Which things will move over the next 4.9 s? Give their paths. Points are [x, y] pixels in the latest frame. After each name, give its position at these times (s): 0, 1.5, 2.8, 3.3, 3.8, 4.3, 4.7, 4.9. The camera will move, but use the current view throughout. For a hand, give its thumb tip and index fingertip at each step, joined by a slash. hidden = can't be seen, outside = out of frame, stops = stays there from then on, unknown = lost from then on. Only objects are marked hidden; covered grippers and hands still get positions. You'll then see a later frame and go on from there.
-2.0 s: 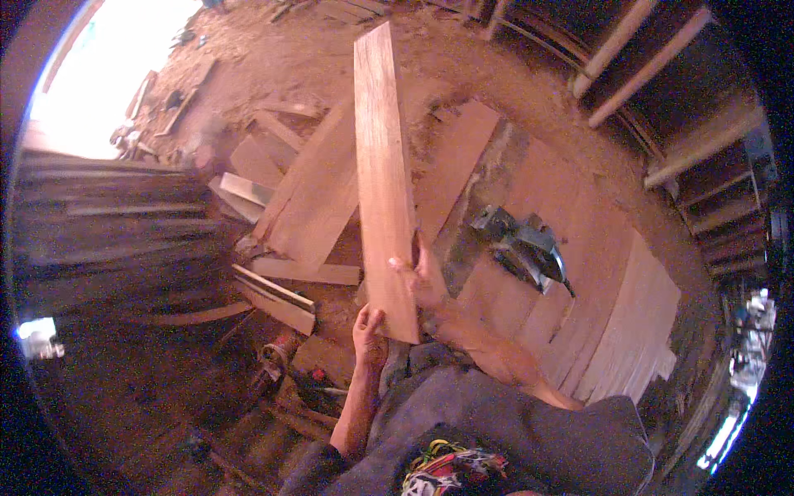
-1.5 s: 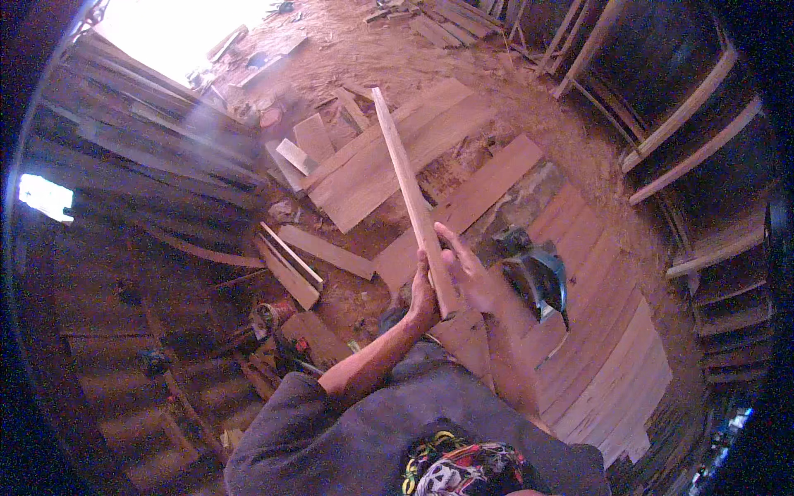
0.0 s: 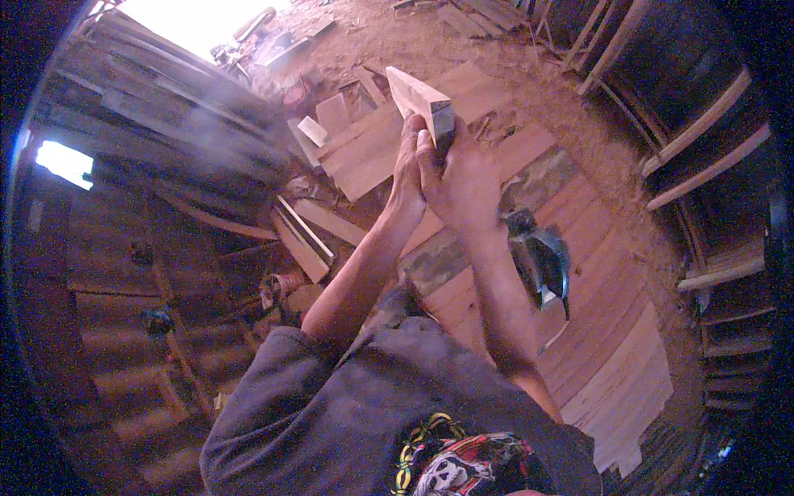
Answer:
light wooden plank: [419, 102] [449, 167] [440, 140] [436, 143] [432, 145] [428, 148] [439, 155] [439, 155]
blue electric hand planer: [540, 258] [546, 284] [535, 271] [529, 278] [514, 279] [507, 262] [497, 230] [492, 217]
left hand: [412, 118]/[435, 110] [463, 162]/[455, 142] [454, 126]/[437, 104] unknown
right hand: [422, 136]/[442, 124] [568, 269]/[559, 281] [570, 246]/[552, 264] [559, 267]/[544, 283] [538, 268]/[524, 284] [528, 244]/[515, 262] [513, 203]/[504, 225] [505, 188]/[497, 209]

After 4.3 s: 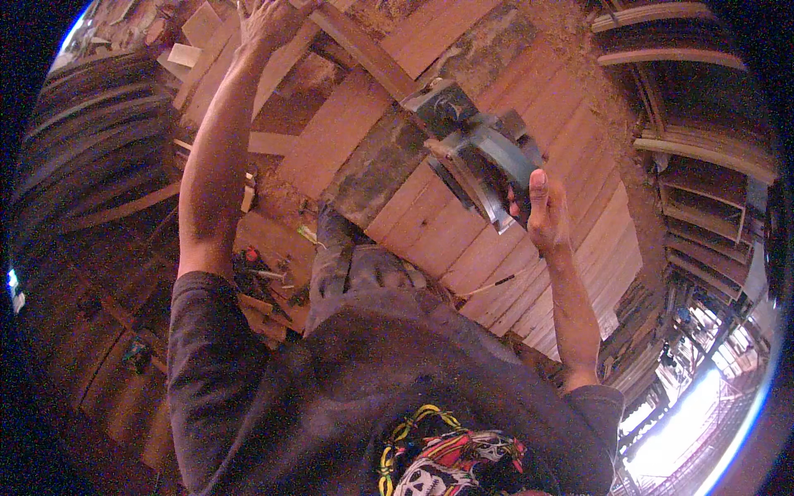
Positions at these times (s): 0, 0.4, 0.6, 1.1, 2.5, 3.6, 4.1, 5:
light wooden plank: [325, 17] [343, 22] [343, 22] [343, 22] [343, 22] [343, 22] [351, 33] [375, 32]
blue electric hand planer: [475, 154] [446, 102] [429, 81] [341, 27] outside outside [531, 251] [510, 170]
left hand: [317, 1]/outside [287, 58]/[280, 60] [383, 157]/[384, 156] [424, 258]/[427, 249] [377, 125]/[370, 71] [235, 121]/[253, 97] outside [411, 20]/outside
right hand: [540, 169]/[512, 191] [513, 98]/[490, 133] [495, 68]/[473, 104] outside/[372, 15] unknown

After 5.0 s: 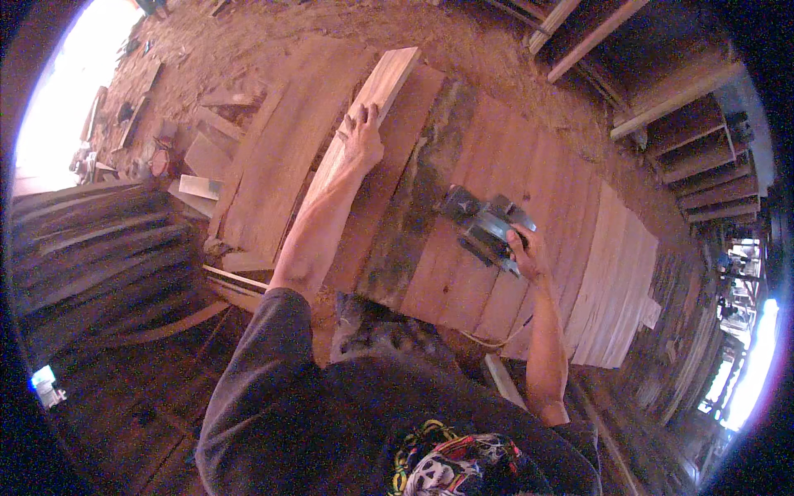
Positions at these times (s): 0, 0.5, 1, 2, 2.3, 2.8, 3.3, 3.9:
light wooden plank: [351, 143] [346, 153] [333, 162] stops
blue electric hand planer: [490, 229] [481, 224] [478, 219] [454, 210] stops
reddish wooden plank: [390, 167] [390, 167] [390, 167] [390, 167] [390, 167] [383, 176] [379, 178] [373, 177]
left hand: [372, 136]/[373, 104] [379, 136]/[365, 112] [359, 142]/[342, 119] [276, 245]/[278, 243] [296, 268]/[309, 260] [322, 263]/[328, 257] [321, 261]/[330, 255] [303, 260]/[308, 260]
right hand: [508, 235]/[509, 230] [511, 220]/[505, 229] [513, 217]/[503, 223] [447, 189]/[449, 184] [367, 210]/[377, 193] stops

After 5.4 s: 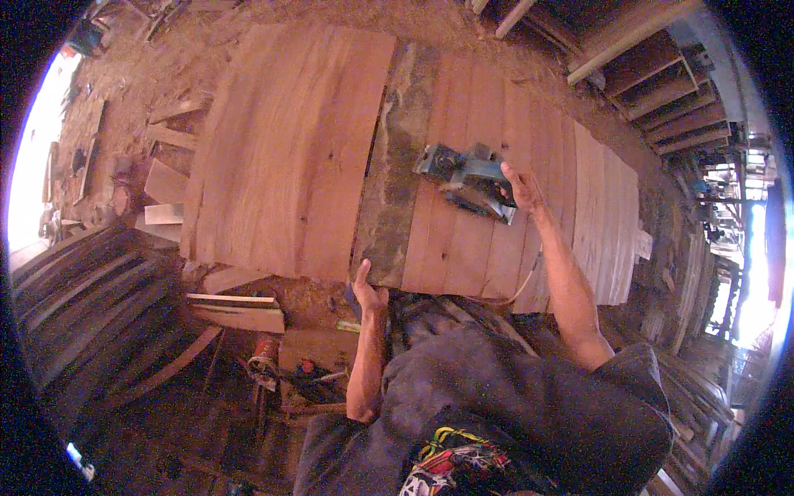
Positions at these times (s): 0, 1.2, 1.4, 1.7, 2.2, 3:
blue electric hand planer: [471, 181] [510, 193] stops
dark weathered plank: [393, 161] [385, 177] [386, 174] [394, 176] [397, 163] [406, 163]
left hand: [365, 261]/[369, 251] [341, 270]/[337, 267] [341, 267]/[338, 266] [349, 265]/[349, 267] [360, 261]/[358, 263] [362, 275]/[367, 282]
right hand: [503, 167]/[501, 183] [443, 219]/[444, 208] [407, 242]/[405, 220] [408, 243]/[413, 219] [411, 233]/[415, 212] [425, 230]/[424, 218]

